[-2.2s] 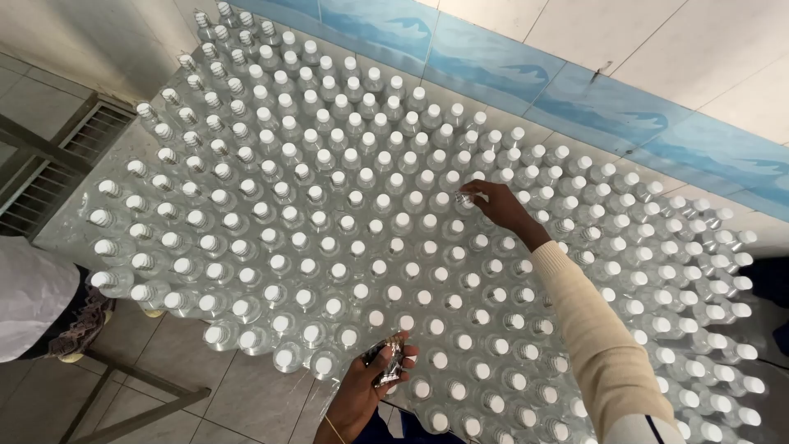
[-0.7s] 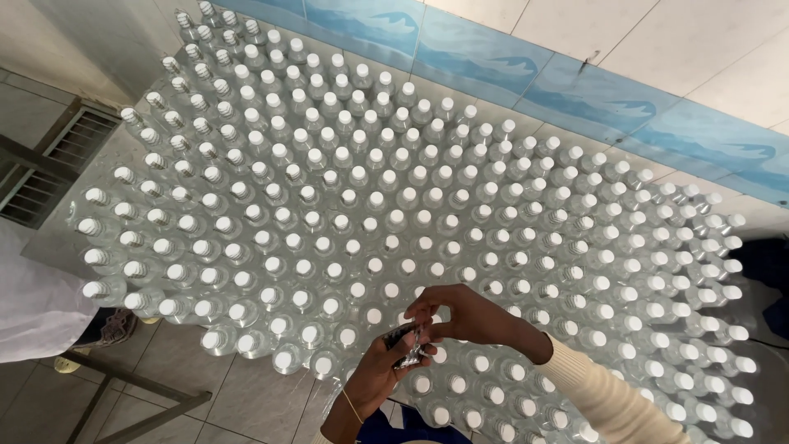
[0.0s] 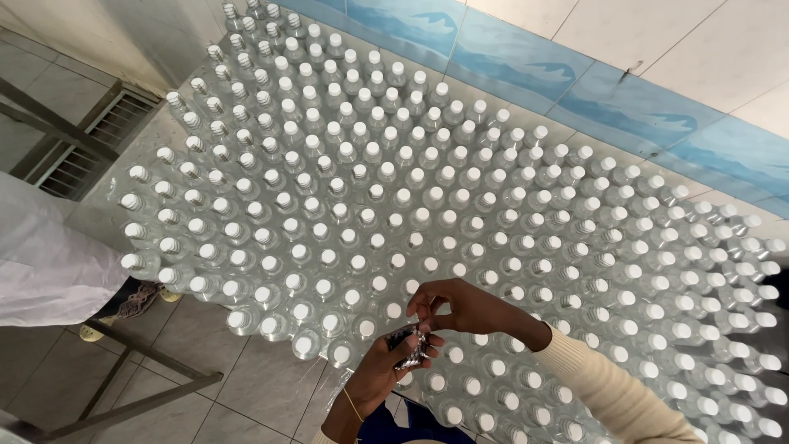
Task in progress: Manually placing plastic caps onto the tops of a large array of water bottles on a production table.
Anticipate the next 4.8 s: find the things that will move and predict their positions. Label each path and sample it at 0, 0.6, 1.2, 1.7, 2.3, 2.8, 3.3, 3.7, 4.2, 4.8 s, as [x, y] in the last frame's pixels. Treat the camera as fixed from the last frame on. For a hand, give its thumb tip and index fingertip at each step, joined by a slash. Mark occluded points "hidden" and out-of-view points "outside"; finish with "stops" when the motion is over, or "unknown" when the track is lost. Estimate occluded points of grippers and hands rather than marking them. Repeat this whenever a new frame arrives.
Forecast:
bundle of clear printed plastic cap seals: [409, 345] [394, 351] [393, 350] [397, 348] [421, 344] [410, 340] [397, 346] [393, 346] [395, 343] [408, 344]
clear plastic cap seal: [422, 327] [446, 201] [463, 217] hidden hidden hidden hidden hidden hidden hidden
clear plastic cap seal: hidden hidden hidden hidden hidden [421, 316] [458, 176] [468, 192] hidden hidden
left hand: [414, 336]/[430, 327] [400, 340]/[416, 327] [397, 338]/[414, 327] [401, 335]/[416, 324] [427, 334]/[443, 334] [413, 330]/[430, 322] [401, 334]/[419, 322] [393, 334]/[411, 325] [399, 333]/[417, 323] [414, 335]/[432, 330]
right hand: [418, 328]/[409, 317] [443, 202]/[446, 194] [453, 219]/[449, 213] [450, 224]/[443, 211] [431, 325]/[422, 317] [427, 312]/[414, 302] [458, 172]/[455, 166] [467, 191]/[462, 187] [461, 202]/[453, 188] [418, 327]/[410, 316]

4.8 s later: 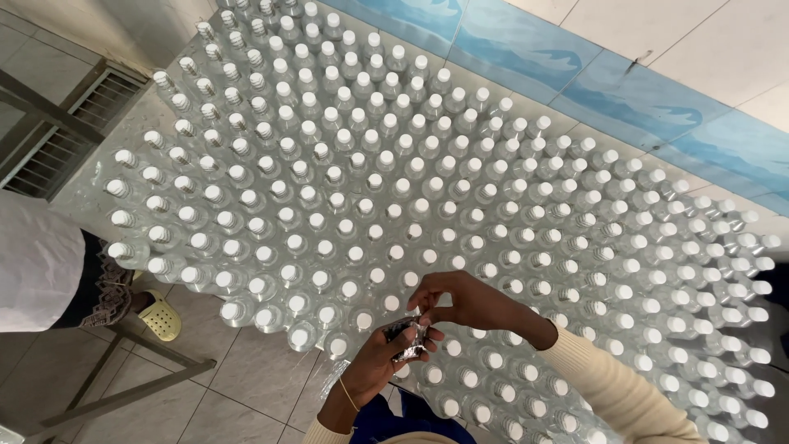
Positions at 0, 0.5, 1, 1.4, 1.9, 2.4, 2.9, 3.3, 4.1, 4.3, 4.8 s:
bundle of clear printed plastic cap seals: [408, 338] [383, 344] [379, 343] [390, 340] [409, 330] [388, 330] [367, 331] [372, 328] [469, 394] [507, 434] outside
clear plastic cap seal: hidden [414, 187] [425, 204] [423, 203] hidden hidden hidden hidden hidden hidden hidden
clear plastic cap seal: hidden hidden hidden hidden hidden [425, 197] [438, 181] [440, 183] hidden hidden hidden
left hand: [415, 329]/[432, 324] [389, 332]/[407, 321] [383, 331]/[402, 320] [394, 328]/[413, 319] [413, 321]/[430, 319] [390, 319]/[408, 307] [369, 318]/[389, 308] [374, 317]/[394, 305] [488, 399]/[495, 405] [530, 440]/[535, 440] outside
right hand: [419, 322]/[411, 310] [414, 187]/[413, 178] [421, 209]/[421, 203] [424, 214]/[412, 186] [422, 315]/[413, 306] [431, 195]/[426, 181] [436, 183]/[433, 176] [436, 191]/[435, 170] [487, 397]/[486, 379] [529, 435]/[534, 419] outside

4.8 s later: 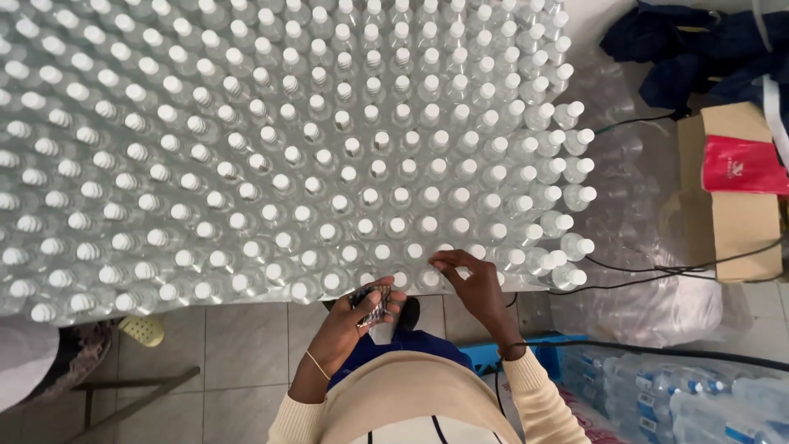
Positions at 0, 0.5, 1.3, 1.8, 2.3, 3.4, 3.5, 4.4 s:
bundle of clear printed plastic cap seals: [372, 303] [379, 339] [387, 337] [430, 357] [438, 338] [433, 333] stops
clear plastic cap seal: hidden hidden hidden hidden [461, 312] [468, 285] [469, 287] [466, 281]
left hand: [377, 295]/[391, 282] [382, 330]/[392, 310] [391, 328]/[408, 312] [442, 353]/[457, 340] [444, 326]/[458, 325] [437, 321]/[449, 319] stops
right hand: [436, 265]/[432, 258] [434, 289]/[434, 282] [443, 303]/[439, 275] [453, 350]/[450, 332] [466, 305]/[459, 292] [475, 281]/[460, 270] [475, 288]/[461, 277] [467, 292]/[456, 270]

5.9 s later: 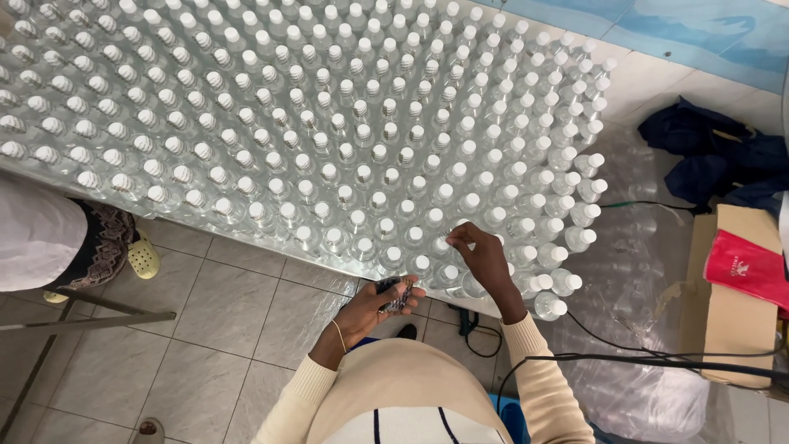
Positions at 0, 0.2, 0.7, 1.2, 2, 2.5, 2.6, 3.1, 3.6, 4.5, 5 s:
bundle of clear printed plastic cap seals: [394, 294] [391, 292] [388, 291] [416, 292] [422, 285] [370, 245] [364, 244] [387, 229] [410, 231] [397, 226] [399, 225]
clear plastic cap seal: hidden hidden hidden hidden [436, 269] [432, 202] [434, 204] [437, 208] hidden hidden hidden
left hand: [401, 287]/[415, 279] [399, 286]/[411, 278] [397, 283]/[410, 275] [429, 285]/[442, 282] [434, 275]/[448, 280] [376, 235]/[392, 231] [370, 233]/[388, 229] [392, 218]/[408, 216] [416, 220]/[429, 217] [402, 214]/[414, 212] [406, 213]/[418, 211]
right hand: [448, 241]/[450, 237] [449, 244]/[444, 227] [446, 251]/[437, 237] [433, 290]/[426, 267] [443, 271]/[432, 252] [434, 199]/[425, 192] [438, 203]/[430, 196] [435, 216]/[432, 195] [444, 211]/[442, 189] [443, 176]/[437, 166] [444, 193]/[446, 177]

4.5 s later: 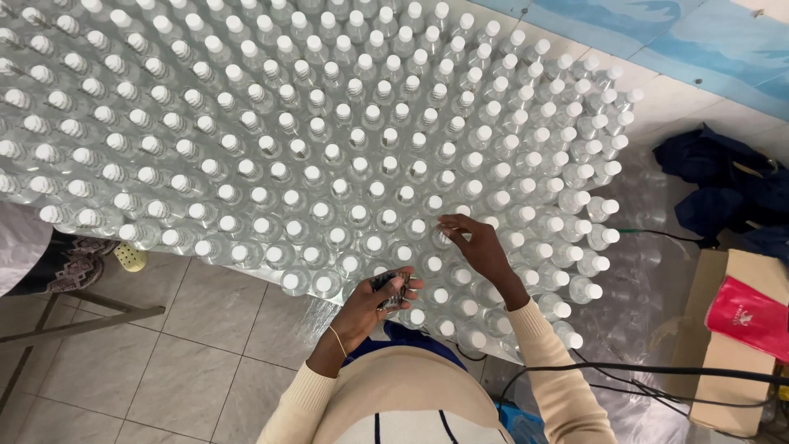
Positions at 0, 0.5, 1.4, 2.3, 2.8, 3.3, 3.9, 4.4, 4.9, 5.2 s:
bundle of clear printed plastic cap seals: [391, 290] [393, 290] [420, 299] [404, 292] [411, 295] [423, 295] [399, 297] [402, 295] [427, 298] [431, 297]
clear plastic cap seal: hidden hidden [438, 279] [463, 215] stops
clear plastic cap seal: hidden hidden hidden hidden hidden [446, 270] [479, 187] stops
left hand: [397, 281]/[411, 271] [401, 282]/[415, 271] [430, 290]/[444, 282] [410, 284]/[424, 274] [417, 283]/[433, 275] [432, 286]/[448, 279] [403, 285]/[417, 275] [407, 285]/[421, 275] [438, 285]/[456, 280] [440, 286]/[458, 287]
right hand: [444, 231]/[438, 220] [443, 246]/[447, 227] [444, 277]/[439, 263] [461, 221]/[467, 193] [452, 249]/[452, 225] [447, 266]/[443, 252] [483, 183]/[476, 175] [470, 197]/[476, 169] [437, 293]/[433, 275] [447, 274]/[440, 258]

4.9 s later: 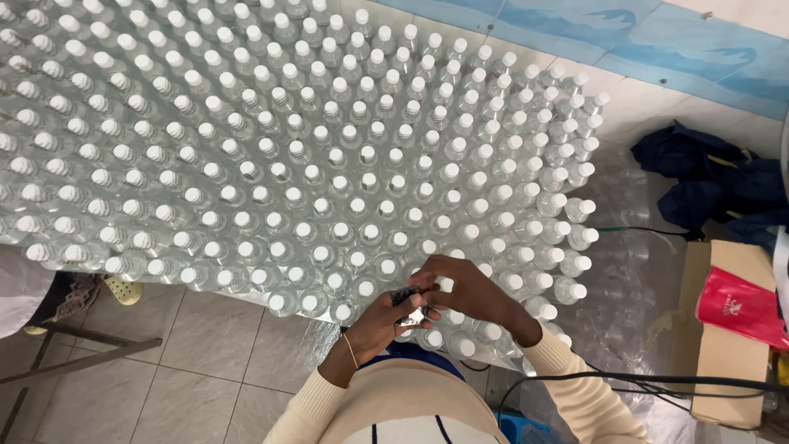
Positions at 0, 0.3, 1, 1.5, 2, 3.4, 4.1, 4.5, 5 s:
bundle of clear printed plastic cap seals: [411, 308] [414, 307] [381, 304] [386, 305] [388, 305] [369, 315] [373, 330] [415, 338] [446, 355]
clear plastic cap seal: hidden [425, 287] [448, 158] [452, 170] [452, 170] hidden hidden hidden hidden
clear plastic cap seal: hidden hidden hidden hidden hidden [433, 330] [458, 320] [462, 319] hidden
left hand: [420, 295]/[439, 289] [422, 295]/[441, 295] [384, 292]/[403, 284] [391, 293]/[410, 285] [392, 293]/[410, 286] [377, 307]/[391, 297] [382, 322]/[397, 311] [422, 331]/[434, 317] [458, 345]/[469, 338]
right hand: [420, 303]/[415, 285] [428, 284]/[420, 268] [448, 155]/[441, 148] [450, 175]/[453, 162] [453, 181]/[448, 152] [440, 326]/[432, 316] [457, 327]/[456, 313] [460, 329]/[461, 302] [462, 350]/[457, 332]

